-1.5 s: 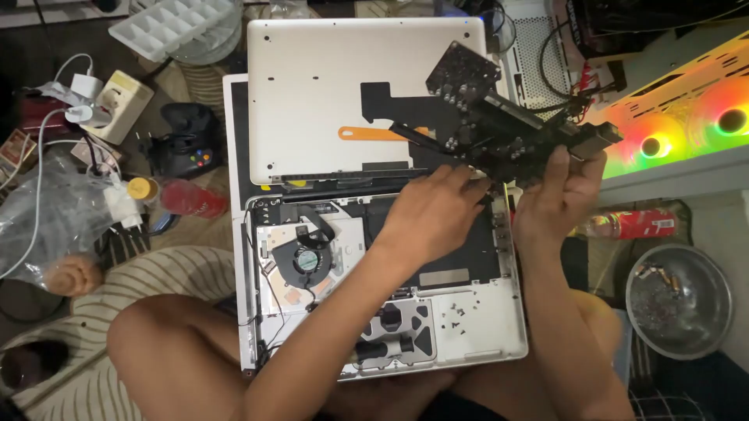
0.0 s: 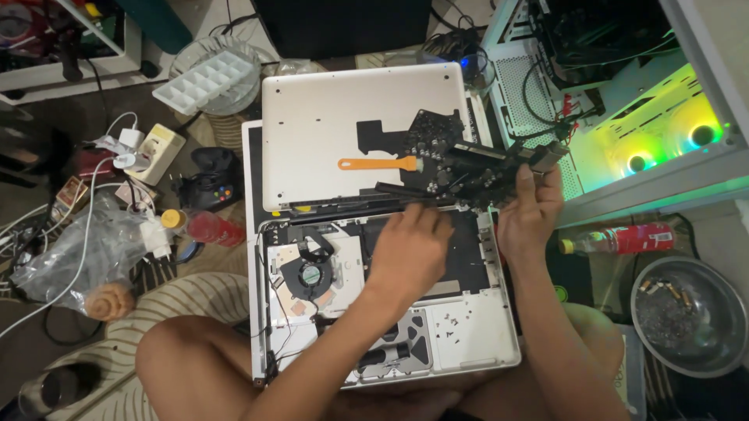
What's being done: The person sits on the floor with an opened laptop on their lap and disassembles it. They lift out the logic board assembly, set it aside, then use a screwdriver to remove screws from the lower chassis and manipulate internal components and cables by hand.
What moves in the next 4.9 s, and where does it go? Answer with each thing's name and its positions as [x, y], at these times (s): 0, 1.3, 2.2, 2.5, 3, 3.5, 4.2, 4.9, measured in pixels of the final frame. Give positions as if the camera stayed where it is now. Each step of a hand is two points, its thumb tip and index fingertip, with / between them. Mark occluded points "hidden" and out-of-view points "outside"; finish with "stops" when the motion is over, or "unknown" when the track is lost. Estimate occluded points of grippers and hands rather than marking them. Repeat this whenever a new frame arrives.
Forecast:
left hand: [444, 234]/[446, 218] [462, 215]/[458, 217] [473, 220]/[464, 221] [475, 217]/[470, 220] stops
right hand: [526, 167]/[530, 153] [517, 176]/[524, 166] [514, 180]/[519, 173] [516, 179]/[519, 172] [520, 174]/[525, 162] [520, 169]/[524, 157] [518, 174]/[527, 164] [516, 174]/[525, 167]

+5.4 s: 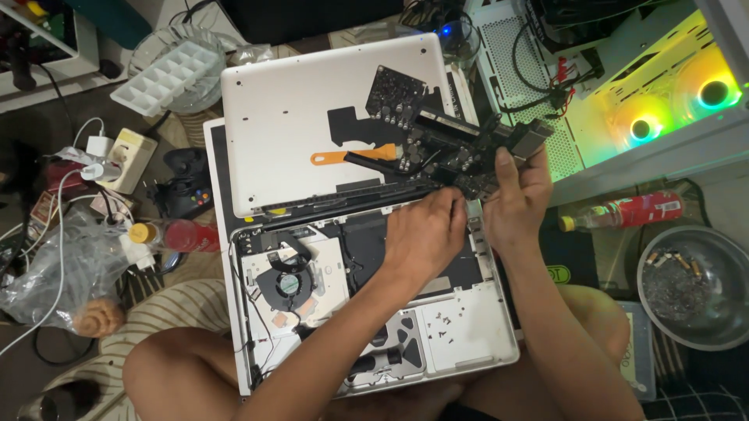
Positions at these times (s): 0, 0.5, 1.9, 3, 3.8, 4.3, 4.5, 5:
black laptop logic board: [445, 140] [440, 144] [438, 146] [429, 148] stops
left hand: [458, 205]/[456, 201] [460, 207]/[454, 200] [455, 207]/[452, 205] [443, 221]/[454, 190] [441, 222]/[452, 196] [451, 214]/[452, 202] [445, 223]/[454, 197] [440, 217]/[458, 194]
right hand: [503, 150]/[510, 140] [500, 155]/[508, 141] [499, 155]/[505, 146] [493, 160]/[502, 153] stops

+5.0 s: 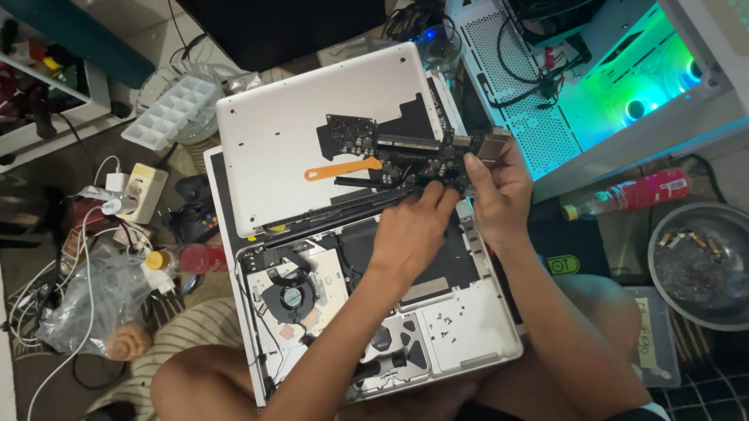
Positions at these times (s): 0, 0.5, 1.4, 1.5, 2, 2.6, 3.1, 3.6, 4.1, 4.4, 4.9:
black laptop logic board: [407, 157] [409, 157] [417, 155] [417, 154] [416, 183] [404, 257] [405, 260] [412, 254] [418, 250] [421, 250] [416, 255]
left hand: [431, 219]/[447, 196] [447, 207]/[441, 203] [445, 209]/[447, 206] [446, 210]/[448, 206] [382, 265]/[387, 251] [348, 316]/[346, 299] [359, 326]/[349, 288] [367, 305]/[351, 270] [361, 296]/[349, 264] [382, 319]/[358, 272] [394, 319]/[350, 272]
right hand: [474, 159]/[481, 153] [472, 159]/[480, 154] [475, 158]/[483, 156] [475, 159]/[482, 157] [469, 179]/[484, 169] [479, 270]/[469, 252] [472, 296]/[470, 257] [466, 299]/[472, 270] [464, 295]/[475, 278] [469, 295]/[477, 279] [468, 295]/[472, 276]

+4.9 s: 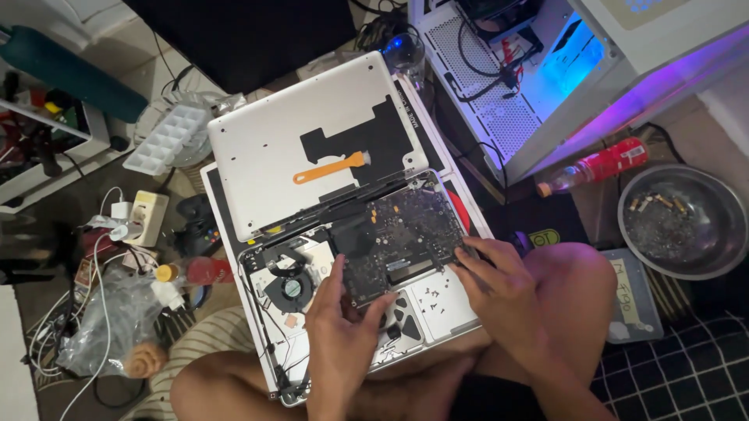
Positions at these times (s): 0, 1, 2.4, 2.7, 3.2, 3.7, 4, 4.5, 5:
left hand: [388, 298]/[343, 259] [395, 298]/[352, 262] [401, 299]/[348, 254] [409, 300]/[357, 252] [417, 286]/[369, 240] [401, 288]/[358, 246] [421, 291]/[370, 241] [416, 299]/[363, 248] [386, 302]/[342, 269]

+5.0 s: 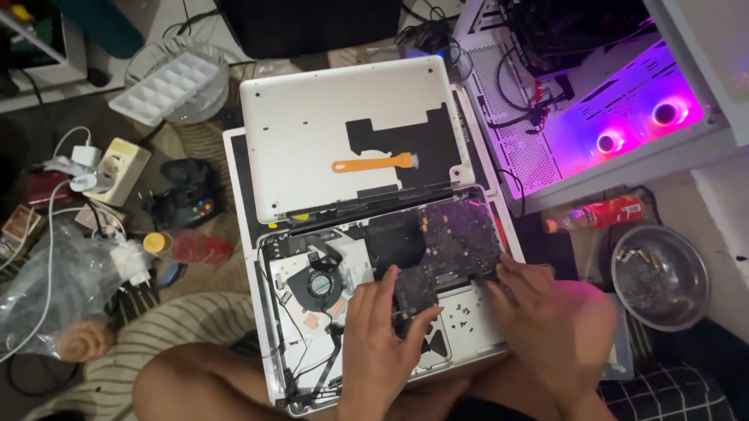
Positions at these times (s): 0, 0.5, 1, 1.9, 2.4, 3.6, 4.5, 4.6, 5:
left hand: [437, 310]/[396, 270] [438, 307]/[391, 271] [438, 311]/[389, 273] [438, 310]/[393, 266] [438, 317]/[392, 272] [439, 321]/[394, 270] [447, 314]/[391, 254] [447, 309]/[401, 261] [449, 305]/[410, 263]
right hand: [493, 288]/[498, 270] [496, 290]/[505, 269] [499, 290]/[509, 269] [500, 291]/[502, 276] [498, 291]/[507, 264] [498, 298]/[503, 270] [493, 288]/[504, 260] [490, 290]/[514, 254] [507, 296]/[516, 266]

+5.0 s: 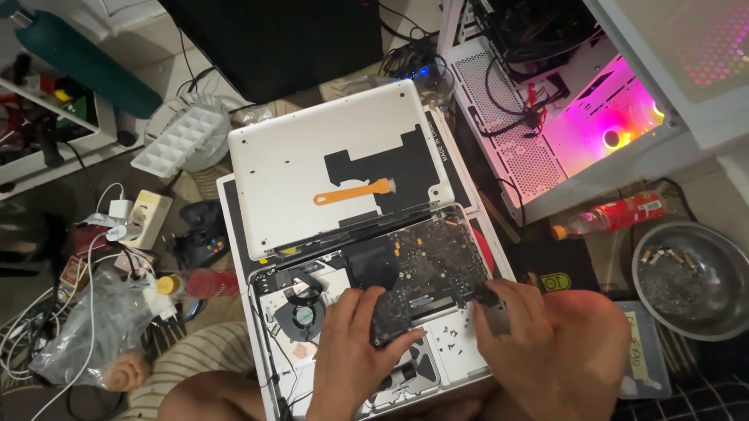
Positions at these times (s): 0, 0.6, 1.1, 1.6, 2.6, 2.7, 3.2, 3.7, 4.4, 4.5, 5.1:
black laptop logic board: [426, 264] [432, 268] [440, 269] [439, 272] [454, 271] [455, 272] [438, 270] [432, 268] stops
left hand: [423, 334]/[382, 294] [426, 334]/[386, 289] [443, 334]/[396, 281] [445, 339]/[399, 291] [481, 341]/[433, 286] [481, 341]/[431, 285] [446, 345]/[402, 292] [437, 345]/[394, 289] [432, 333]/[391, 291] [428, 331]/[391, 293] [431, 309]/[395, 265]
right hand: [490, 319]/[495, 288] [479, 311]/[501, 288] [489, 309]/[500, 294] [488, 312]/[496, 296] [494, 309]/[499, 300] [495, 310]/[500, 300] [490, 309]/[496, 299] [475, 314]/[493, 296] [468, 317]/[488, 290] stops

